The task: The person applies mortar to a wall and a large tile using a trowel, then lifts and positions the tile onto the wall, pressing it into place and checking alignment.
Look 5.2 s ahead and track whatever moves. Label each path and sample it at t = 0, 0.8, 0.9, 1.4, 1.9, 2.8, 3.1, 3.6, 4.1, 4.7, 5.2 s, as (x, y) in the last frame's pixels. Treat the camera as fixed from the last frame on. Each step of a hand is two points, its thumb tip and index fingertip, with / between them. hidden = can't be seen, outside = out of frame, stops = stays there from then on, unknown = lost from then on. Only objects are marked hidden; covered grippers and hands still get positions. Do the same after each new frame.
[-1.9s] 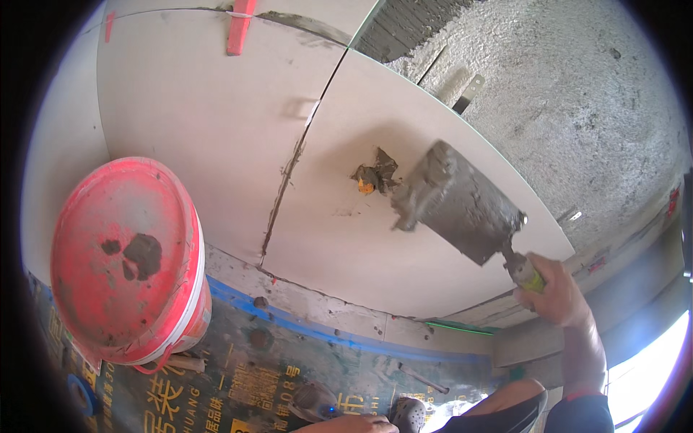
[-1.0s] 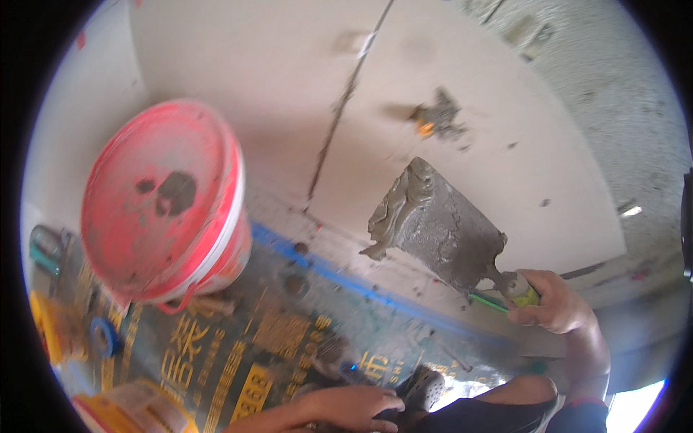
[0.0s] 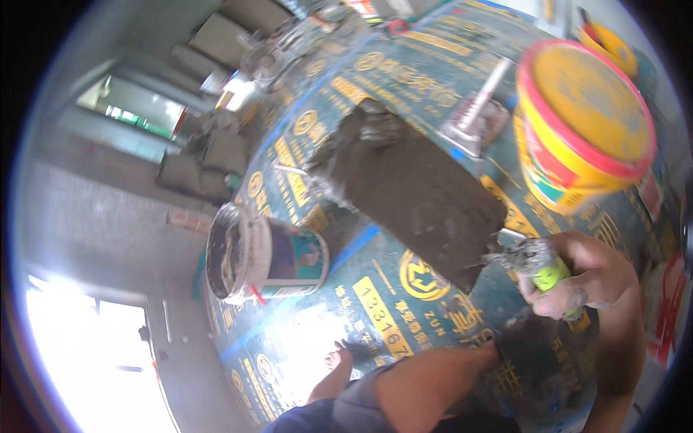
trowel with green handle: (428, 208) (384, 228) (451, 249) (592, 422) (606, 383) (391, 284) (355, 269) (353, 267) (264, 254) (597, 373) outside
left hand: (344, 343)/(327, 348) (349, 341)/(332, 350) (366, 328)/(350, 328) (437, 321)/(427, 317) (532, 348)/(524, 351) (424, 359)/(428, 365) (401, 351)/(405, 359) (410, 346)/(411, 356) (411, 350)/(413, 360) (442, 349)/(444, 346) (575, 335)/(572, 331)
right hand: (540, 309)/(534, 293) (439, 243)/(421, 222) (518, 289)/(509, 264) outside (590, 399)/(577, 405) (398, 295)/(422, 300) (360, 275)/(384, 277) (364, 274)/(384, 278) (301, 245)/(284, 234) (555, 408)/(579, 392) outside

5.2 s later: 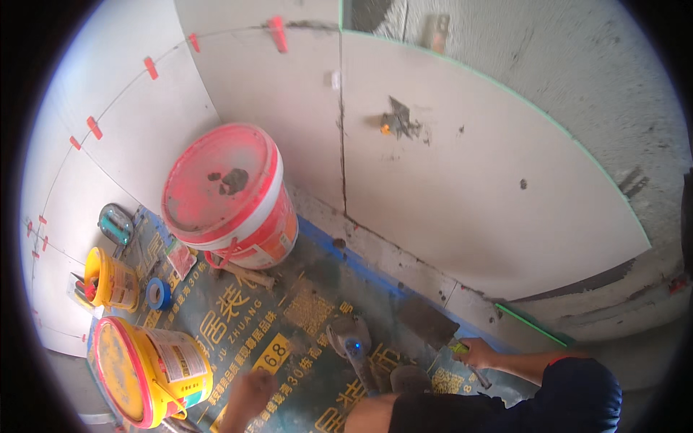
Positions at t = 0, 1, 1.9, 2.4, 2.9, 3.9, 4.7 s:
left hand: (271, 384)/(271, 384) (370, 62)/(320, 54) (340, 126)/(346, 126) (366, 178)/(344, 184) (381, 184)/(367, 200) (373, 181)/(364, 191) (437, 79)/(373, 58)
right hand: (455, 360)/(461, 356) (446, 340)/(448, 342) (381, 362)/(378, 366) (360, 375)/(366, 383) (559, 311)/(562, 305) (555, 306)/(557, 299) (463, 353)/(464, 358)

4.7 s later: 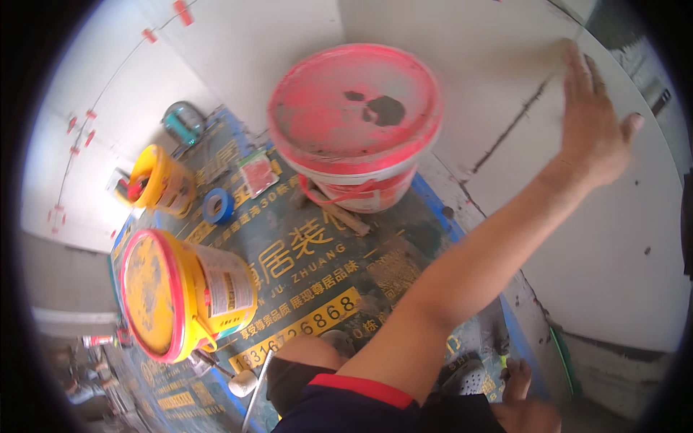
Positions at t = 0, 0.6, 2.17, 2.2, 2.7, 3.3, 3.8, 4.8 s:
white rubber mallet: (238, 381) hidden (236, 395) (236, 395) (332, 382) (474, 324) (465, 340) (440, 288)
left hand: (634, 126)/(581, 63) (560, 138)/(555, 88) (233, 363)/(225, 360) (244, 362)/(236, 359) (319, 344)/(313, 336) (516, 248)/(505, 234) (509, 228)/(505, 214) (529, 183)/(498, 184)
right hand: (512, 362)/(510, 367) (490, 370)/(505, 364) (497, 315)/(502, 311) (497, 317)/(503, 314) (473, 313)/(472, 286) (512, 365)/(516, 363) (518, 358)/(524, 361) (493, 318)/(500, 323)

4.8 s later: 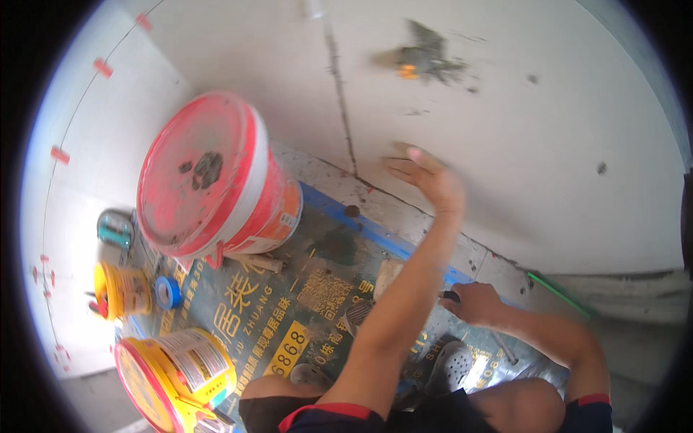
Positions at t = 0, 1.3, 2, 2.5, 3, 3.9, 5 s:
white rubber mallet: (392, 281) (373, 233) (359, 257) (362, 252) (455, 281) (479, 304) (448, 342)
left hand: (415, 149)/(389, 161) (425, 148)/(390, 160) (416, 149)/(380, 161) (420, 147)/(383, 160) (417, 152)/(380, 161) (395, 146)/(378, 152) (452, 211)/(435, 194)
right hand: (444, 303)/(459, 302) (427, 247)/(437, 245) (416, 262)/(429, 258) (421, 255)/(434, 253) (478, 283)/(490, 282) (522, 304)/(530, 299) (441, 379)/(445, 373)

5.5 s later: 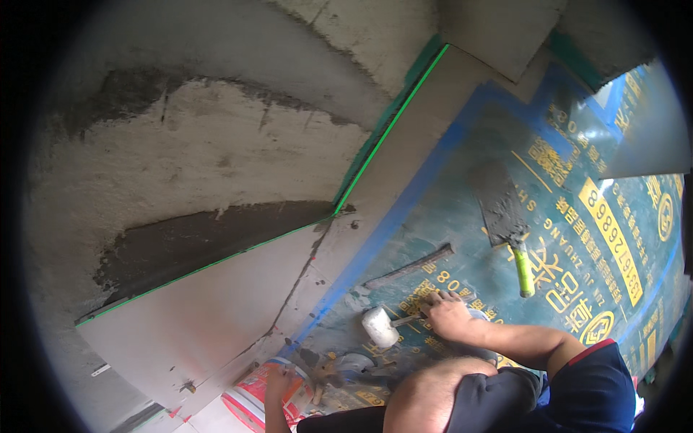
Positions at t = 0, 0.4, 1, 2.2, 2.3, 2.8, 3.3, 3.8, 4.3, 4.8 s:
flat metal pry bar: (409, 267) (409, 267) hidden (99, 372) (97, 378) (97, 377) (100, 381) (97, 368) (97, 375) (98, 377)
left hand: (293, 373)/(293, 370) (275, 379)/(270, 371) (158, 365)/(142, 377) (147, 366)/(145, 372) (142, 365)/(141, 372) (139, 363)/(141, 370) (138, 362)/(140, 369) (137, 360)/(139, 365) stops
right hand: (429, 319)/(428, 312) (435, 262)/(435, 247) (337, 336)/(337, 316) unknown

